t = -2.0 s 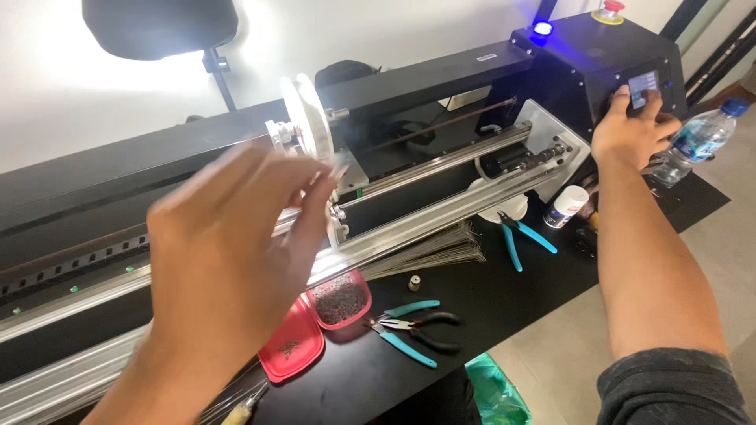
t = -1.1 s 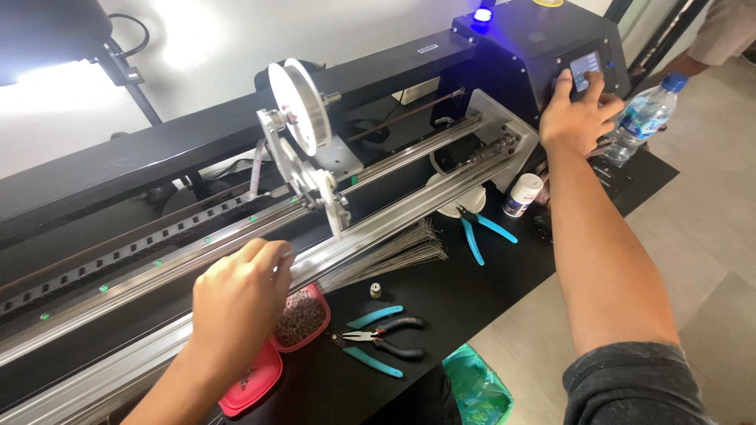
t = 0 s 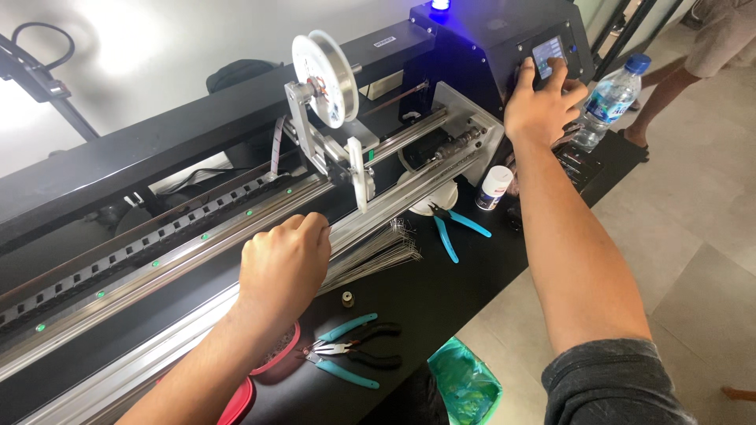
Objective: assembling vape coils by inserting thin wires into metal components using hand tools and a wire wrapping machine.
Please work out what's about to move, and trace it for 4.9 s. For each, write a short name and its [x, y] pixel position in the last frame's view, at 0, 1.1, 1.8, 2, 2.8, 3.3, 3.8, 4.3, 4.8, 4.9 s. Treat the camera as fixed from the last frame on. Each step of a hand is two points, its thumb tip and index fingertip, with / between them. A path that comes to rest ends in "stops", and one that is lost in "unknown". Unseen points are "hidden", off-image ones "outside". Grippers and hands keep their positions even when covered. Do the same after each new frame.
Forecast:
blue-handled flush cutters: [448, 224] [448, 224] [448, 224] [448, 224] [451, 201] [451, 196] [443, 181] [452, 175] [452, 181] [453, 181]
left hand: [321, 229]/[312, 239] [392, 196]/[373, 202] [403, 184]/[386, 194] [413, 189]/[394, 190] [403, 202]/[390, 176] [402, 204]/[394, 171] [404, 204]/[395, 170] [402, 202]/[397, 171] [394, 192]/[397, 176] [393, 191]/[397, 175]
right hand: [534, 63]/[547, 63] [535, 64]/[551, 62] [534, 66]/[563, 59] [525, 92]/[554, 82] [462, 173]/[440, 179] [454, 167]/[435, 179] [449, 175]/[445, 200] [455, 171]/[441, 170] [444, 177]/[433, 176] [445, 174]/[436, 174]

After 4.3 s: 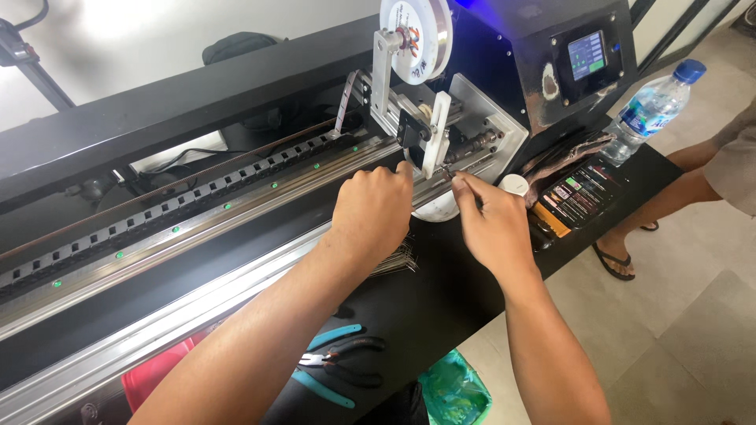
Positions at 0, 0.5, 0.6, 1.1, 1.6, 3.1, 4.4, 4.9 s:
blue-handled flush cutters: [458, 183] [458, 190] [459, 191] [479, 192] [437, 245] hidden hidden hidden
left hand: [399, 209]/[397, 174] [391, 198]/[396, 179] [390, 197]/[396, 179] [397, 210]/[395, 173] [220, 305]/[204, 279] outside outside outside
right hand: [461, 181]/[446, 177] [448, 186]/[436, 183] [449, 183]/[441, 181] [468, 190]/[469, 182] [430, 253]/[452, 239] outside outside outside

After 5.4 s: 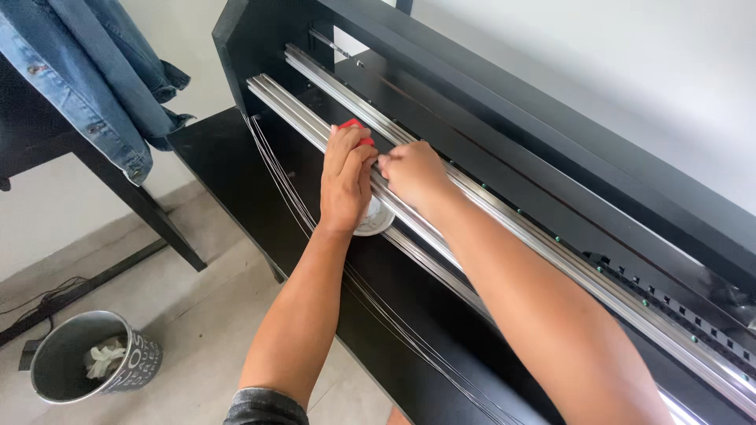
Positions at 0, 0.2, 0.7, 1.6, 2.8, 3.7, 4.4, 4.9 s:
thin metal core wire: [379, 162] [379, 163] [378, 159] [436, 209] [444, 213] hidden hidden hidden
left hand: [375, 154]/[375, 153] [374, 155]/[374, 152] [370, 153]/[372, 149] [339, 171]/[337, 195] [340, 171]/[331, 138] [460, 345]/[457, 310] outside outside
right hand: [384, 163]/[383, 175] [392, 168]/[383, 172] [380, 163]/[379, 163] [370, 189]/[387, 163] [357, 170]/[382, 155] [689, 423]/[683, 424] outside unknown

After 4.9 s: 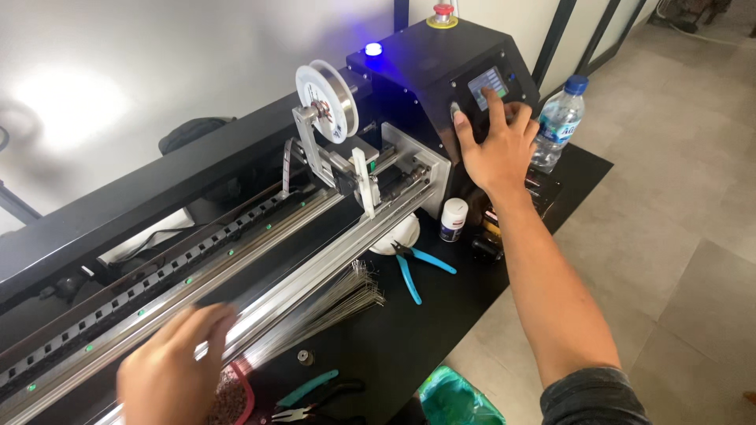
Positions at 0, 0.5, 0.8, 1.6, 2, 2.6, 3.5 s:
black-handled needle-nose pliers: [317, 410] [317, 410] [317, 410] [317, 410] [317, 410] [317, 410] [358, 371]
left hand: [230, 319]/[234, 312] [136, 381]/[136, 368] [163, 346]/[167, 357] [95, 398]/[108, 390] outside outside outside
right hand: [459, 116]/[483, 93] [492, 96]/[516, 73] [491, 95]/[513, 73] [487, 100]/[535, 76] [439, 189]/[440, 204] outside [326, 391]/[330, 373]

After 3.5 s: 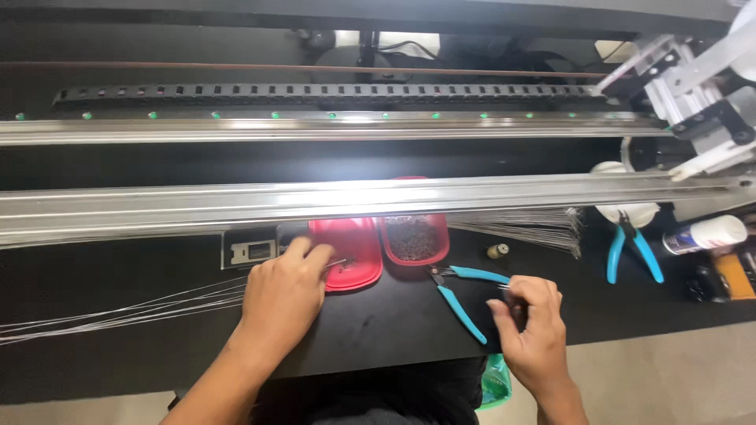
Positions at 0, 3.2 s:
black-handled needle-nose pliers: [515, 305] [609, 386]
wooden-handled hook tool: [328, 266] [401, 320]
left hand: [320, 272]/[326, 260] [436, 325]/[442, 321]
right hand: [498, 305]/[509, 293] [561, 379]/[570, 350]

